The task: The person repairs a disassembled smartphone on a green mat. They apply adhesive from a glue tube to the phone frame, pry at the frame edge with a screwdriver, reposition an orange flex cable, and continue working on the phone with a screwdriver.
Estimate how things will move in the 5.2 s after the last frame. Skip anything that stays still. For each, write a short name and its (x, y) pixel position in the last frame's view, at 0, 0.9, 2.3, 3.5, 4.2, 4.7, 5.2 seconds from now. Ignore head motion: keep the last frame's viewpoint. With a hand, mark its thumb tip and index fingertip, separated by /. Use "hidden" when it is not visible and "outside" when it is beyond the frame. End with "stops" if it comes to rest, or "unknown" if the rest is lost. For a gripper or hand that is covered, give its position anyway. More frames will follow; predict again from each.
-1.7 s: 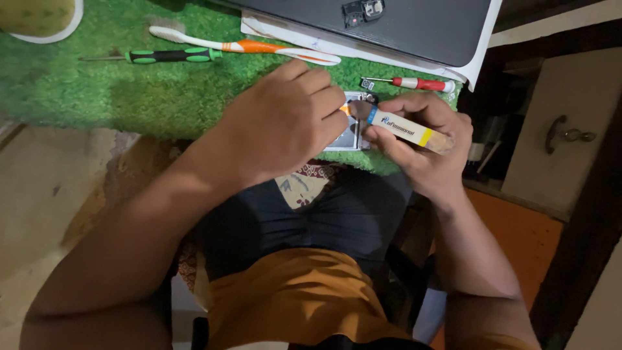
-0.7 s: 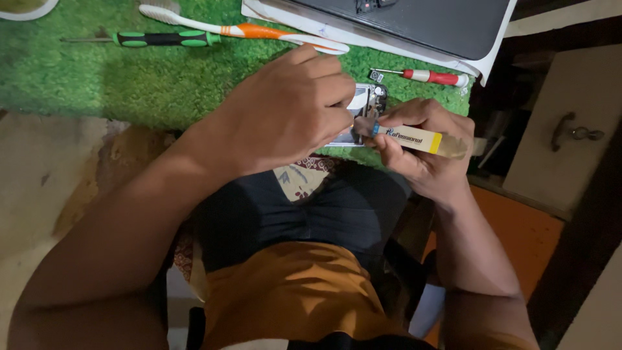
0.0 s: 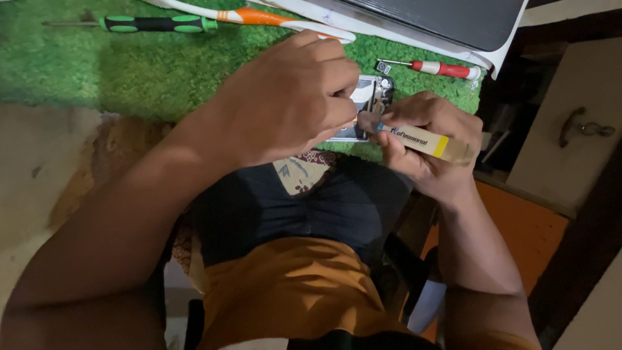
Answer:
flat metal pry tool with white, blue and yellow label: (415, 139) (419, 143) (421, 42) stops
red and white screwdriver: (439, 68) (439, 68) (425, 48) (428, 143) (416, 156) (413, 161) (410, 163)
left hand: (341, 129)/(334, 120) (344, 130)/(332, 119) (361, 104)/(347, 93) (356, 106)/(345, 94) (358, 110)/(342, 105) stops
right hand: (379, 129)/(399, 122) (382, 129)/(409, 132) (433, 53)/(447, 51) (401, 120)/(413, 112) (389, 132)/(402, 125) (388, 134)/(400, 126) (385, 135)/(400, 129)

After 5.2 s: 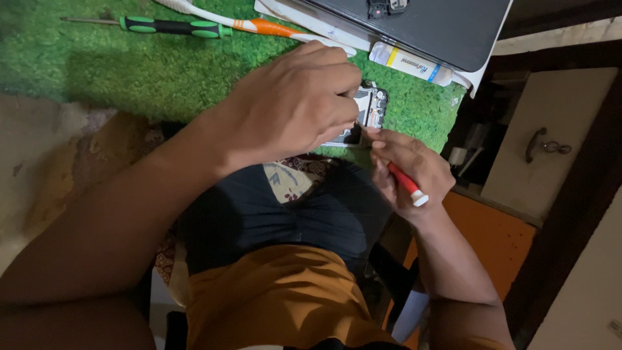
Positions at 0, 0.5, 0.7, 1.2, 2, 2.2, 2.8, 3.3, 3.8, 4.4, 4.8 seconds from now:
flat metal pry tool with white, blue and yellow label: (411, 64) (411, 64) (411, 64) (411, 64) (428, 119) (431, 129) (397, 140) (403, 135) (404, 139) stops
red and white screwdriver: (397, 173) (393, 174) (434, 168) (430, 86) (385, 82) stops
left hand: (347, 126)/(331, 121) (349, 125)/(331, 121) (346, 128)/(335, 119) (336, 112)/(324, 101) (339, 104)/(325, 93) (336, 108)/(323, 97) (336, 121)/(329, 112) (340, 126)/(332, 117) (348, 125)/(336, 116) stops
right hand: (369, 149)/(384, 143) (370, 146)/(381, 142) (413, 145)/(422, 128) (401, 94)/(426, 72) (430, 88)/(438, 79) (399, 119)/(415, 104) (371, 137)/(378, 124) (378, 134)/(381, 123) (377, 138)/(385, 130) (376, 142)/(386, 131) (377, 136)/(387, 126)

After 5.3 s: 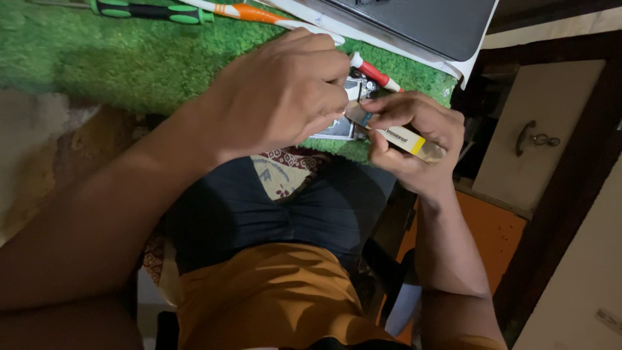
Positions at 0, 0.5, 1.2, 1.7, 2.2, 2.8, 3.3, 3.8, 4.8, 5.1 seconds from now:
flat metal pry tool with white, blue and yellow label: (396, 133) (397, 132) (418, 121) (420, 86) (415, 78) (409, 87) (403, 93) (408, 102) (389, 139) (382, 146)
orange flex cable: hidden hidden hidden (309, 83) (316, 67) (320, 77) (317, 63) (314, 44) (324, 56) (328, 69)
left hand: (342, 120)/(329, 111) (341, 117)/(324, 110) (337, 111)/(327, 102) (310, 29)/(311, 27) (302, 69)/(304, 56) (298, 74)/(299, 66) (335, 59)/(317, 53) (326, 52)/(323, 29) (342, 87)/(337, 40) (342, 93)/(339, 55)
right hand: (368, 132)/(376, 122) (369, 131)/(378, 120) (394, 114)/(403, 108) (408, 79)/(423, 68) (403, 72)/(428, 46) (392, 82)/(415, 62) (389, 88)/(410, 67) (393, 99)/(412, 80) (365, 130)/(377, 122) (358, 138)/(367, 129)

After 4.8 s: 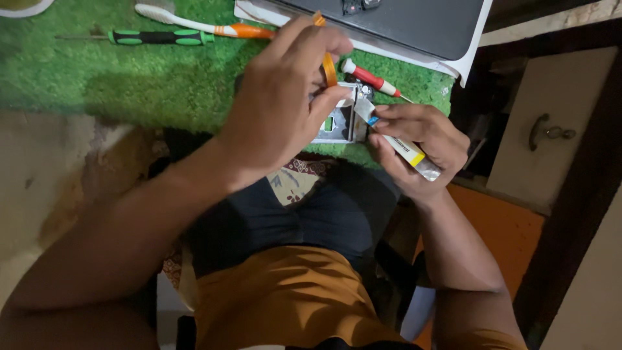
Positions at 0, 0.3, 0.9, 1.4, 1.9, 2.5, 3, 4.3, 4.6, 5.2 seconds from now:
flat metal pry tool with white, blue and yellow label: (398, 141) (391, 148) (374, 166) (372, 164) (378, 152) (378, 160) (385, 157) (383, 161) (379, 156) (403, 63)
orange flex cable: (328, 64) (333, 76) (334, 45) (329, 39) (335, 81) (335, 93) (336, 85) (335, 96) (334, 93) (335, 68)
left hand: (347, 92)/(339, 48) (348, 98)/(343, 62) (345, 101)/(341, 67) (348, 96)/(340, 66) (342, 89)/(341, 54) (344, 99)/(340, 66) (345, 89)/(341, 57) (344, 98)/(338, 67) (345, 93)/(336, 66) (349, 84)/(341, 53)
right hand: (374, 133)/(385, 125) (366, 142)/(375, 132) (349, 140)/(358, 140) (346, 138)/(355, 138) (355, 130)/(362, 128) (354, 139)/(362, 139) (356, 134)/(370, 137) (358, 139)/(371, 143) (355, 139)/(368, 143) (411, 70)/(430, 48)

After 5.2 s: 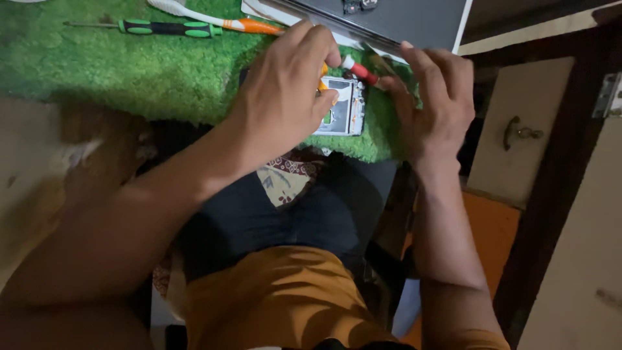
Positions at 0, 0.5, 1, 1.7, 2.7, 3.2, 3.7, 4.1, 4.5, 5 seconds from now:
red and white screwdriver: (367, 75) (379, 72) (403, 102) (404, 104) (424, 102) (396, 125) (392, 124) (384, 127) (385, 126) (374, 134)
orange flex cable: (324, 74) (325, 70) (330, 75) (333, 79) (330, 57) (332, 80) (334, 100) (325, 93) (326, 94) (318, 87)
left hand: (336, 90)/(329, 60) (337, 88)/(330, 57) (341, 90)/(334, 62) (341, 91)/(334, 62) (328, 94)/(340, 68) (328, 106)/(323, 102) (322, 108)/(312, 95) (309, 111)/(300, 108) (308, 112)/(301, 109) (312, 115)/(308, 106)
right hand: (394, 78)/(411, 57) (382, 85)/(391, 73) (393, 104)/(407, 95) (393, 106)/(407, 92) (412, 104)/(427, 89) (382, 123)/(403, 115) (376, 121)/(397, 113) (368, 124)/(388, 116) (368, 122)/(388, 115) (356, 127)/(376, 117)

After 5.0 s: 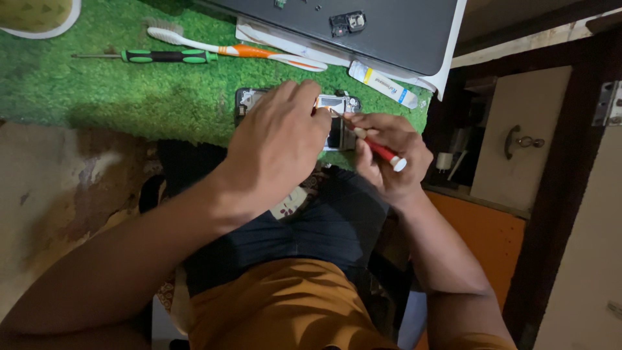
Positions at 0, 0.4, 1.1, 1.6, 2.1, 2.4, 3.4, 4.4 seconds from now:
red and white screwdriver: (374, 146) (373, 147) (373, 150) (373, 153) (371, 151) (370, 152) (369, 151) (409, 151)
right hand: (357, 139)/(377, 129) (355, 139)/(377, 131) (354, 143)/(381, 134) (353, 144)/(378, 136) (353, 143)/(376, 137) (351, 143)/(376, 138) (350, 142)/(374, 139) (396, 144)/(414, 137)

